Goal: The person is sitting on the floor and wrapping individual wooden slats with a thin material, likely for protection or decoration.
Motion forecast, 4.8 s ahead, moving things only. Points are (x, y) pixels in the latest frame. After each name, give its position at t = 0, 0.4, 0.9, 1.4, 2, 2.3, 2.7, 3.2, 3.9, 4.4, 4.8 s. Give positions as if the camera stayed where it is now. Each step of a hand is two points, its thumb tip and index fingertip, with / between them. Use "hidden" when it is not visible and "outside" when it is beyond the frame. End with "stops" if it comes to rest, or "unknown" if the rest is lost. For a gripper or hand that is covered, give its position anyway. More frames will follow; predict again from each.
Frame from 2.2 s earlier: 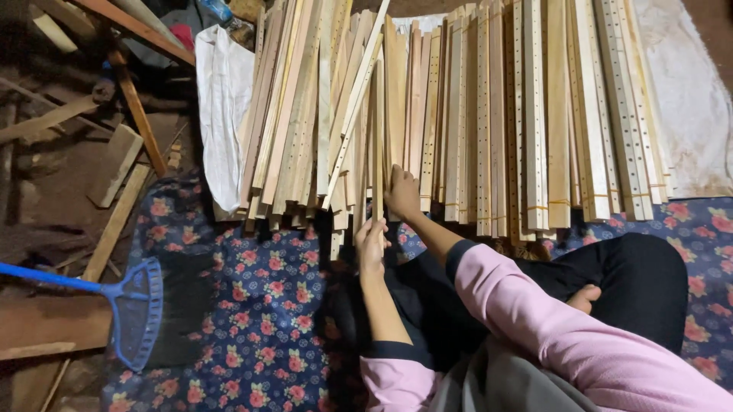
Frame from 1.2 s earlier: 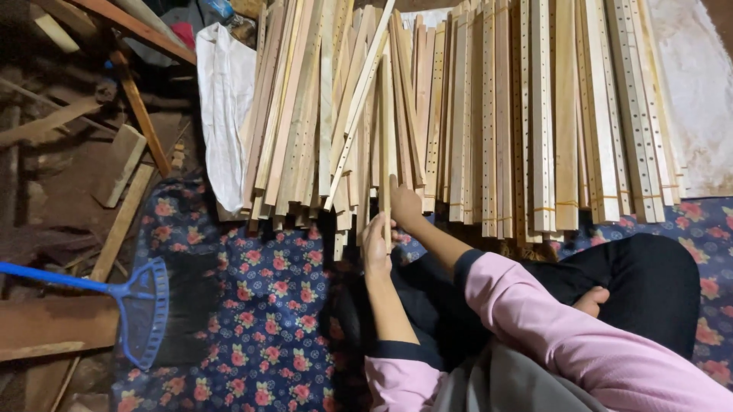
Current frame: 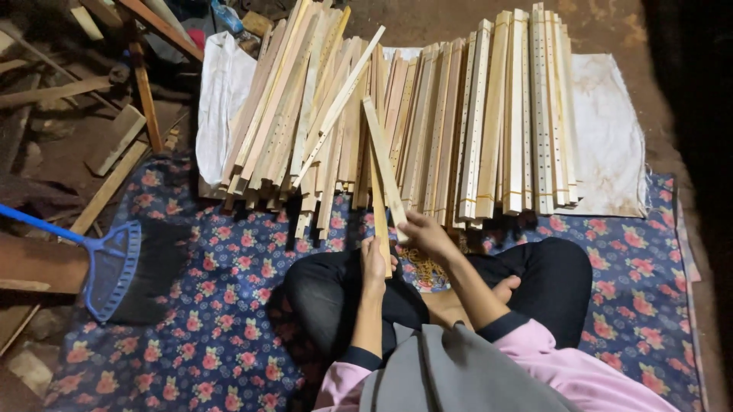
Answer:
bundle of pale wooden slats: (380, 189) (380, 184) (377, 234) (356, 290) (361, 286) (362, 284) (361, 284) (361, 283) (362, 286) stops
yellow rubber band: hidden hidden hidden hidden hidden hidden hidden hidden (446, 258) (472, 237) (447, 247)
left hand: (374, 238)/(376, 237) (393, 236)/(385, 234) (356, 308)/(352, 293) (270, 378)/(282, 371) (408, 264)/(395, 239) (403, 265)/(393, 242) (412, 263)/(399, 241) (427, 234)/(414, 247) (430, 242)/(421, 253) (436, 250)/(425, 260) (436, 248)/(426, 259)
right hand: (399, 227)/(399, 216) (393, 260)/(404, 260) (387, 195)/(387, 194) (403, 218)/(403, 220) (422, 223)/(427, 216) (426, 224)/(454, 204) (431, 223)/(446, 204) (434, 244)/(427, 245) (438, 257)/(443, 253) (475, 237)/(480, 210) (452, 260)/(445, 237)

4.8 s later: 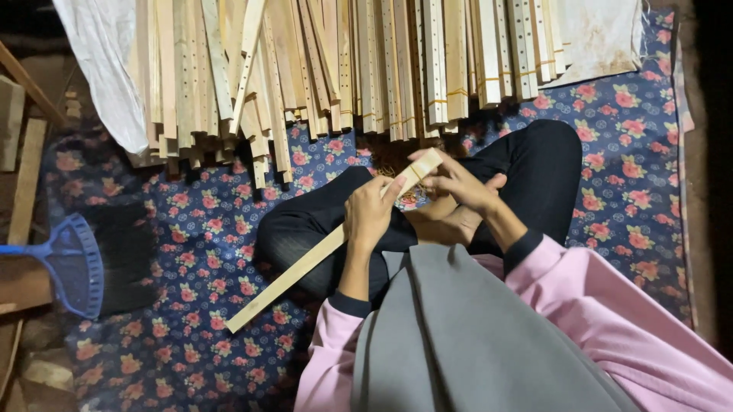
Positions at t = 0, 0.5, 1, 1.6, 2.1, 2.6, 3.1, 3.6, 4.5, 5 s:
bundle of pale wooden slats: (334, 240) (331, 238) (340, 244) (336, 253) (331, 257) (334, 254) (327, 258) (290, 219) (343, 116) (332, 190)
yellow rubber band: (417, 171) (398, 179) (412, 184) (424, 194) (431, 201) (433, 202) (433, 206) (423, 211) (327, 272) (264, 312)
left hand: (401, 179)/(395, 190) (382, 171)/(379, 183) (398, 191)/(389, 196) (415, 204)/(402, 208) (417, 209)/(406, 213) (418, 210)/(408, 215) (420, 211)/(411, 216) (380, 181)/(365, 171) (357, 118)/(340, 117) (335, 211)/(324, 191)
right hand: (424, 184)/(412, 158) (456, 221)/(443, 242) (435, 165)/(432, 150) (435, 198)/(418, 181) (431, 220)/(420, 200) (439, 215)/(426, 191) (436, 229)/(429, 200) (422, 231)/(429, 210) (360, 222)/(368, 228) (409, 82)/(418, 68)

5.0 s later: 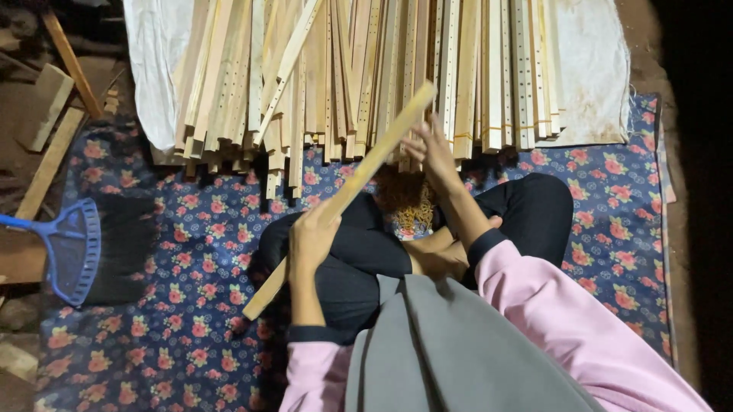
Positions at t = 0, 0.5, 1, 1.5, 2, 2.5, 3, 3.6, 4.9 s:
bundle of pale wooden slats: (340, 201) (338, 234) (340, 232) (346, 234) (339, 237) (336, 240) (341, 230) (344, 223) (328, 253)
yellow rubber band: (254, 307) (237, 318) (234, 301) (235, 292) (230, 293) (224, 290) (238, 288) (252, 286) (227, 284)
yellow rubber band: hidden hidden hidden hidden (456, 195) (453, 184) (428, 186) (418, 186) (433, 219)
left hand: (340, 221)/(332, 201) (376, 223)/(364, 199) (416, 179)/(399, 194) (420, 185)/(407, 202) (416, 188)/(404, 205) (418, 194)/(405, 210) (410, 183)/(400, 198) (400, 176)/(395, 187) (423, 212)/(411, 223)
right hand: (423, 120)/(431, 111) (434, 158)/(441, 142) (470, 164)/(448, 161) (419, 194)/(421, 193) (450, 190)/(449, 184) (457, 184)/(460, 162) (441, 215)/(429, 199) (459, 197)/(451, 170) (435, 231)/(425, 211)

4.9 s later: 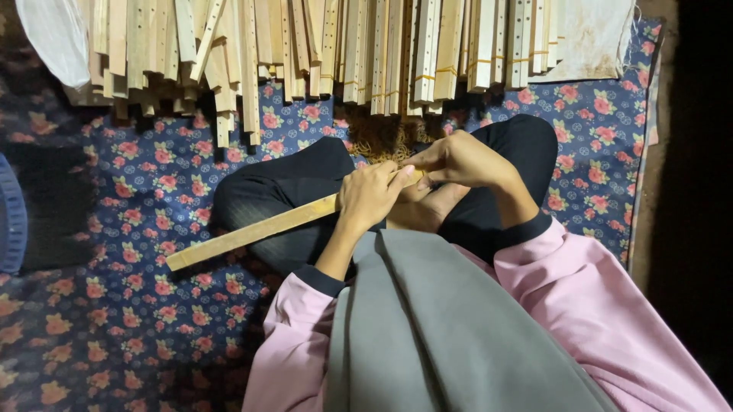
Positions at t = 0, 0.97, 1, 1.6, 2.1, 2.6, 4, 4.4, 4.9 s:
bundle of pale wooden slats: (300, 216) (285, 216) (285, 215) outside outside outside (424, 58) stops
bundle of narrow yellowish wooden slats: (308, 31) (308, 31) (308, 31) (308, 31) (308, 31) (308, 31) outside outside (243, 49)
yellow rubber band: (183, 259) (150, 236) (148, 232) hidden hidden hidden outside outside hidden
yellow rubber band: (419, 176) hidden hidden hidden hidden hidden (420, 68) stops
left hand: (409, 169)/(394, 180) (407, 190)/(392, 181) (407, 190)/(391, 182) (478, 56)/(472, 17) outside outside (288, 24)/(283, 15) (273, 29)/(278, 31) (276, 157)/(277, 151)
right hand: (420, 191)/(410, 167) (420, 212)/(421, 202) (419, 214)/(423, 204) (452, 130)/(471, 104) (486, 17)/outside (470, 4)/outside (292, 20)/(300, 11) (270, 35)/(284, 26) (263, 63)/(267, 78)

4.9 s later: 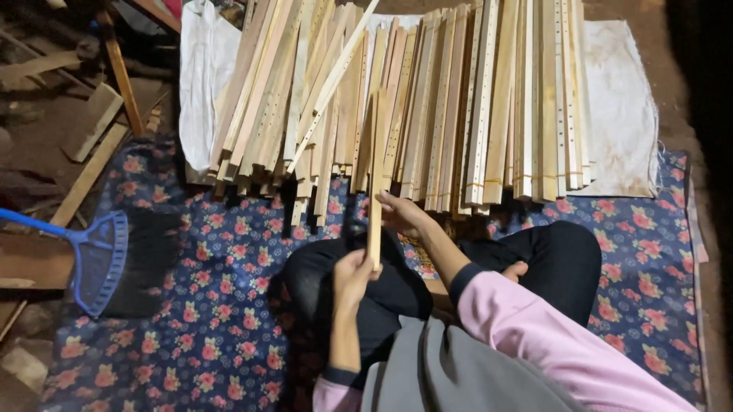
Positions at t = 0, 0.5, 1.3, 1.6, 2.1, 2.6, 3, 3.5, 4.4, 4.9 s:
bundle of narrow yellowish wooden slats: (377, 181) (351, 300) (388, 323) (386, 328) (400, 322) (394, 325) (394, 328) (392, 328) (401, 326) (395, 327)
yellow rubber band: hidden hidden hidden hidden hidden hidden (485, 254) (495, 257) (472, 277) (469, 280)
left hand: (374, 258)/(372, 253) outside/(278, 409) (377, 291)/(383, 277) (438, 274)/(427, 288) (469, 295)/(433, 291) (451, 290)/(435, 291) (450, 292)/(436, 292) (450, 295)/(435, 294) (456, 297)/(439, 299) (449, 294)/(431, 298)
right hand: (380, 187)/(374, 196) (403, 218)/(395, 210) (442, 265)/(445, 251) (438, 277)/(441, 261) (460, 251)/(458, 248) (467, 255)/(470, 250) (483, 254)/(481, 250) (502, 255)/(492, 244) (479, 280)/(474, 266) (527, 326)/(518, 350)

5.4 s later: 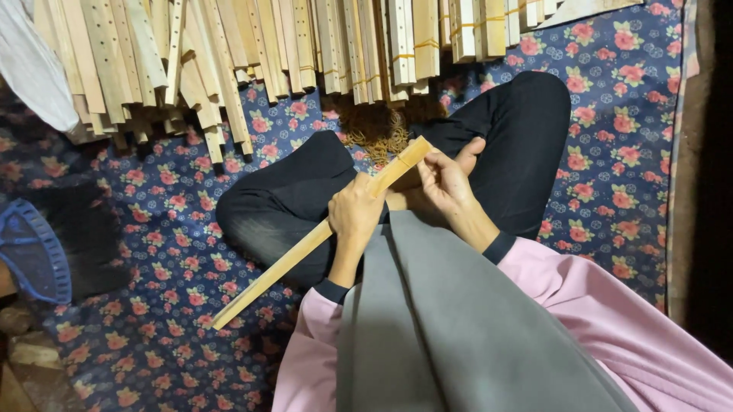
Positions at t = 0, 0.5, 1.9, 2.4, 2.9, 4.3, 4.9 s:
bundle of narrow yellowish wooden slats: (322, 233) (325, 234) (317, 247) (271, 222) (302, 91) (327, 230) (324, 232)
yellow rubber band: (410, 164) (416, 160) (430, 179) hidden hidden (227, 312) (227, 314)
left hand: (384, 188)/(368, 190) (389, 192)/(372, 192) (401, 201)/(386, 200) (387, 188)/(381, 185) (325, 83)/(278, 73) (410, 164)/(393, 177) (407, 162)/(390, 175)
right hand: (430, 156)/(427, 144) (417, 156)/(422, 133) (431, 197)/(421, 179) (406, 200)/(403, 186) (347, 179)/(341, 158) (468, 100)/(441, 100) (417, 104)/(419, 99)

